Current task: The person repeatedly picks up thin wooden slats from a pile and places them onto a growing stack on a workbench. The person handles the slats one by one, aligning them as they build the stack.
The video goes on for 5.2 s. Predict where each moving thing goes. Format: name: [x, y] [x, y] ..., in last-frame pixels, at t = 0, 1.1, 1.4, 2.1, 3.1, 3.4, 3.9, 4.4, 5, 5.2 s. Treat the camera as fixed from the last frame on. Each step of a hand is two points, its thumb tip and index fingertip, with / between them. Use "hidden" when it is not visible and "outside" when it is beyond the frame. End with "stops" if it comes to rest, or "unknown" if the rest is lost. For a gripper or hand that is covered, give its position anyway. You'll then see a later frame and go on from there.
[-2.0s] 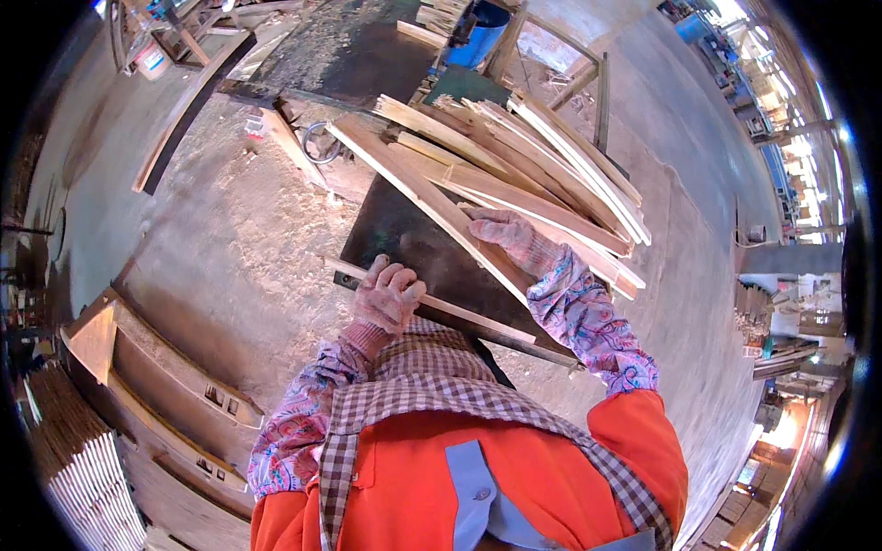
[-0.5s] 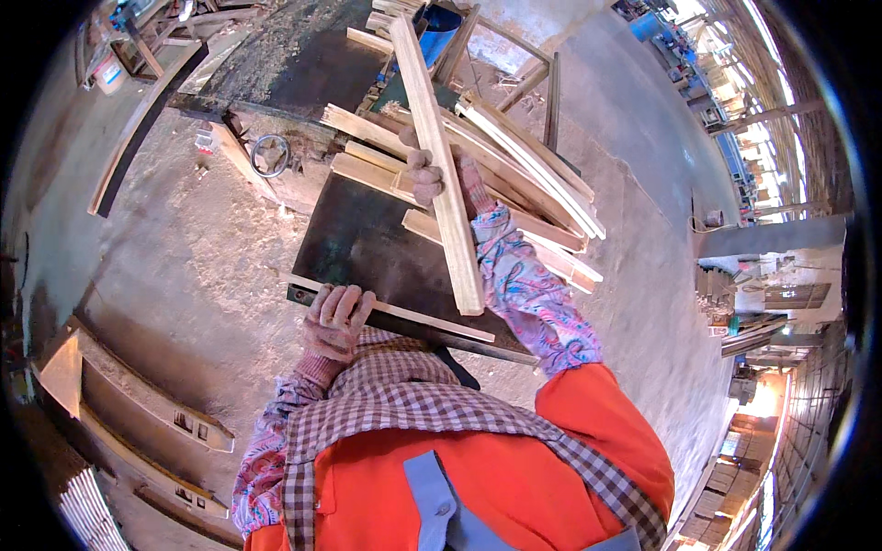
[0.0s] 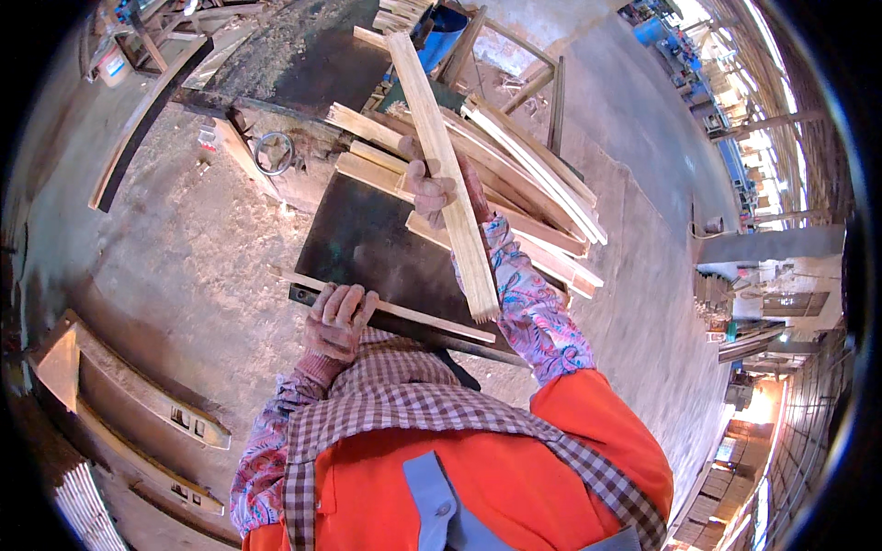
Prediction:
pale wooden slat: [444, 172] [487, 238] stops
pale wooden slat: [540, 165] [540, 165] [540, 165] [550, 168] [382, 281] [390, 307] stops
pale wooden slat: [532, 172] [532, 172] [532, 172] [532, 172] [532, 172] [532, 172] [530, 168] [540, 155] [416, 247] [395, 271]
left hand: [361, 322]/[373, 297] [359, 315]/[373, 289] [357, 314]/[362, 302] [358, 316]/[359, 309] [359, 320]/[368, 299] [372, 313]/[374, 284] [369, 320]/[373, 306] [370, 320]/[373, 304] [376, 309]/[386, 294] [374, 315]/[386, 299]
right hand: [450, 137]/[409, 146] [492, 240]/[490, 231] [515, 209]/[520, 191] [546, 184]/[547, 158] [402, 296]/[396, 275] [379, 308]/[373, 302] [527, 177]/[529, 161] [547, 177]/[547, 151] [443, 265]/[439, 258] [415, 288]/[412, 277]

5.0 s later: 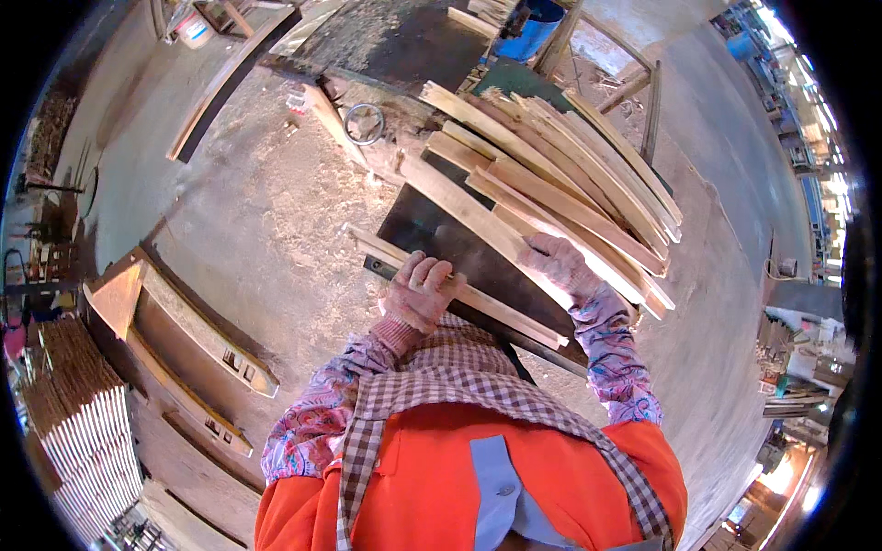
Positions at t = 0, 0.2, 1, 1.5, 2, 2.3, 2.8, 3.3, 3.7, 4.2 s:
pale wooden slat: [499, 237] [473, 257] [467, 286] stops
yellowish wooden slat: [630, 154] [630, 154] [630, 154] [607, 155] [604, 150] [491, 246] [469, 254] [470, 278] stops
left hand: [448, 292]/[461, 278] [446, 297]/[461, 284] [443, 306]/[464, 278] [433, 325]/[445, 285] [450, 321]/[462, 273] [460, 314]/[471, 271] [459, 311]/[471, 270] [460, 267]/[449, 258] [450, 268]/[449, 258] [459, 269]/[457, 255]
right hand: [522, 260]/[520, 251] [490, 277]/[490, 265] [519, 259]/[507, 236] [618, 167]/[617, 156] [612, 178]/[619, 148] [507, 271]/[506, 238] [474, 274]/[469, 250] [517, 232]/[511, 220] [609, 183]/[614, 166] [629, 177]/[627, 163]

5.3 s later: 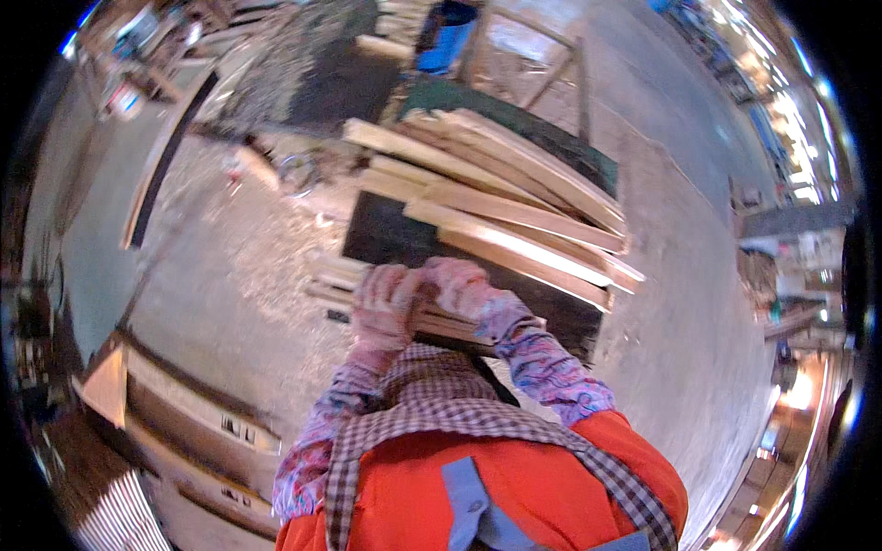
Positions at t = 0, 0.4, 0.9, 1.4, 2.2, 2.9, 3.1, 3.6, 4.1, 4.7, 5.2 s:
pale wooden slat: [517, 245] [517, 245] [517, 245] [517, 245] [517, 245] [517, 245] [517, 245] [517, 245] [517, 245] [517, 245] [537, 212]
pale wooden slat: [544, 161] [544, 161] [533, 154] [463, 243] [430, 287] stops
pale wooden slat: [531, 168] [531, 168] [531, 168] [531, 168] [531, 168] [525, 151] [548, 152] [433, 252] [432, 262] [430, 278] [430, 278]
pile of wide wooden slats: [499, 209] [499, 209] [499, 209] [499, 209] [499, 209] [499, 209] [499, 209] [499, 209] [499, 209] [499, 209] [520, 184]
left hand: [423, 299]/[421, 275] [414, 281]/[407, 273] [415, 281]/[408, 276] [419, 286]/[417, 276] [423, 280]/[408, 268] [418, 276]/[406, 266] [420, 277]/[410, 260] [415, 293]/[417, 268] [421, 298]/[422, 267] [424, 269]/[411, 264] [418, 269]/[410, 263]
right hand: [428, 283]/[424, 272] [497, 202]/[493, 188] [556, 163]/[557, 158] [492, 250]/[493, 233] [453, 280]/[447, 269] [566, 183]/[561, 169] [576, 174]/[570, 155] [474, 269]/[460, 246] [452, 275]/[439, 258] [501, 263]/[496, 254] [509, 230]/[505, 223]

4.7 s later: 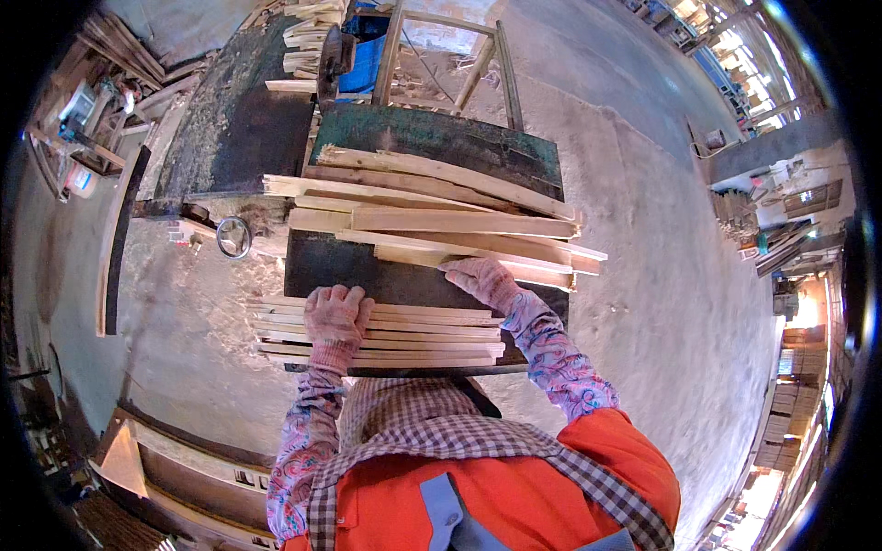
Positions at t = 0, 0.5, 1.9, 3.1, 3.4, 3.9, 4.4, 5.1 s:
pale wooden slat: [462, 251] [474, 220] [458, 219] stops
pale wooden slat: hidden hidden [365, 250] [374, 299] stops
long knotty wooden slat: [448, 174] [448, 174] [448, 174] [448, 174] [446, 154] [437, 142] [374, 270] [393, 284]
pile of wide wooden slats: [438, 220] [451, 194] [428, 195] stops
left hand: [370, 302]/[358, 300] [365, 303]/[356, 299] [370, 315]/[364, 292] [364, 290]/[355, 285] [361, 293]/[354, 288] [367, 290]/[361, 278] [365, 303]/[359, 288] [377, 276]/[371, 266]
right hand: [449, 278]/[444, 270] [450, 243]/[447, 237] [421, 267]/[413, 246] [451, 157]/[448, 140] [463, 169]/[459, 150] [460, 152]/[457, 143] [407, 271]/[406, 256] [401, 294]/[396, 285]

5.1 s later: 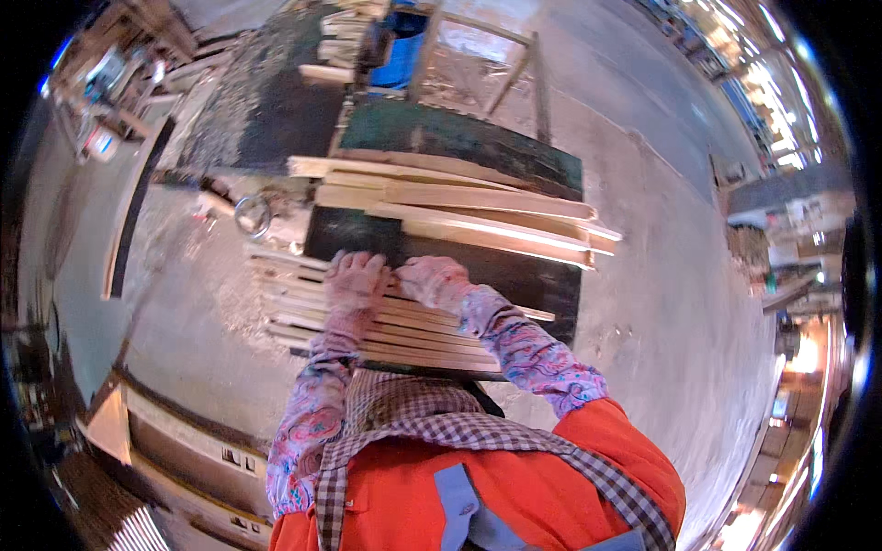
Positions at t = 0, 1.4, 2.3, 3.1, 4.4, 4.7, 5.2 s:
long knotty wooden slat: [400, 282] [378, 285] stops
brown tapered wooden slat: [448, 167] [433, 168] [365, 222] [322, 291] [132, 215] [127, 202] [132, 350]
left hand: [385, 274]/[379, 263] [372, 275]/[365, 274] [352, 257]/[360, 222] [213, 310]/[252, 298] [141, 272]/[148, 259] [139, 274]/[144, 261] [220, 377]/[223, 341]
right hand: [406, 293]/[402, 284] [464, 181]/[463, 164] [425, 173]/[406, 141] [427, 237]/[417, 223] [269, 238]/[269, 218] [330, 235]/[330, 215] [197, 210]/[183, 178]

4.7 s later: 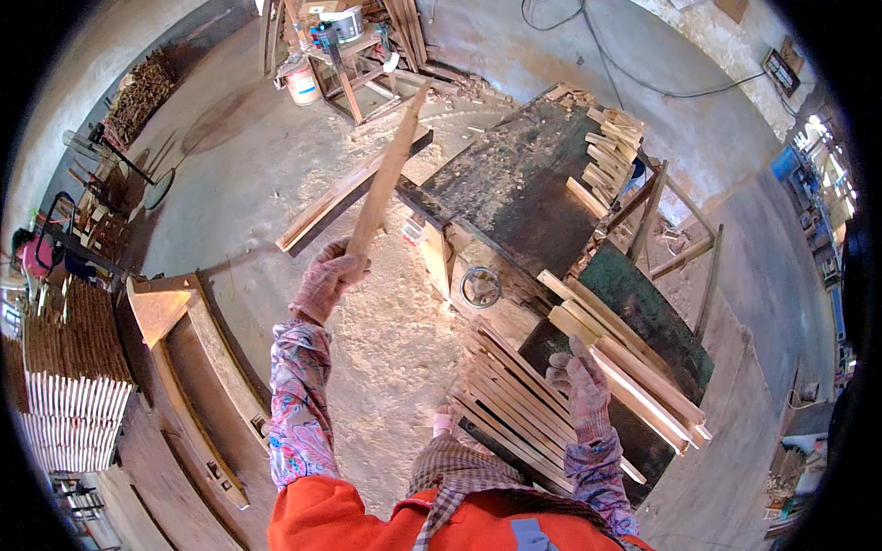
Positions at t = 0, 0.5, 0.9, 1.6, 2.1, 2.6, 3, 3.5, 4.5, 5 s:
brown tapered wooden slat: [386, 183] [309, 321] [285, 504] [329, 399] [382, 397] [382, 402] [400, 375] [409, 340] [353, 211] [364, 182]
long wooden slat: [347, 189] [347, 189] [341, 195] [543, 299] [560, 353] [532, 357] [526, 364] [520, 356] stops
left hand: [356, 256]/[359, 244] [395, 406]/[400, 370] [331, 518]/[346, 504] [365, 439]/[367, 418] [411, 439]/[413, 415] [423, 456]/[424, 433] [440, 447]/[444, 414] [442, 415]/[433, 386] [334, 265]/[316, 254] [323, 224]/[315, 211]
right hand: [573, 360]/[570, 338] [460, 251]/[460, 212] [380, 171]/[363, 151] [548, 296]/[532, 293] [564, 380]/[566, 355] [535, 371]/[531, 355] [535, 371]/[534, 360] [540, 368]/[534, 357] [544, 382]/[546, 365] [549, 392]/[550, 374]

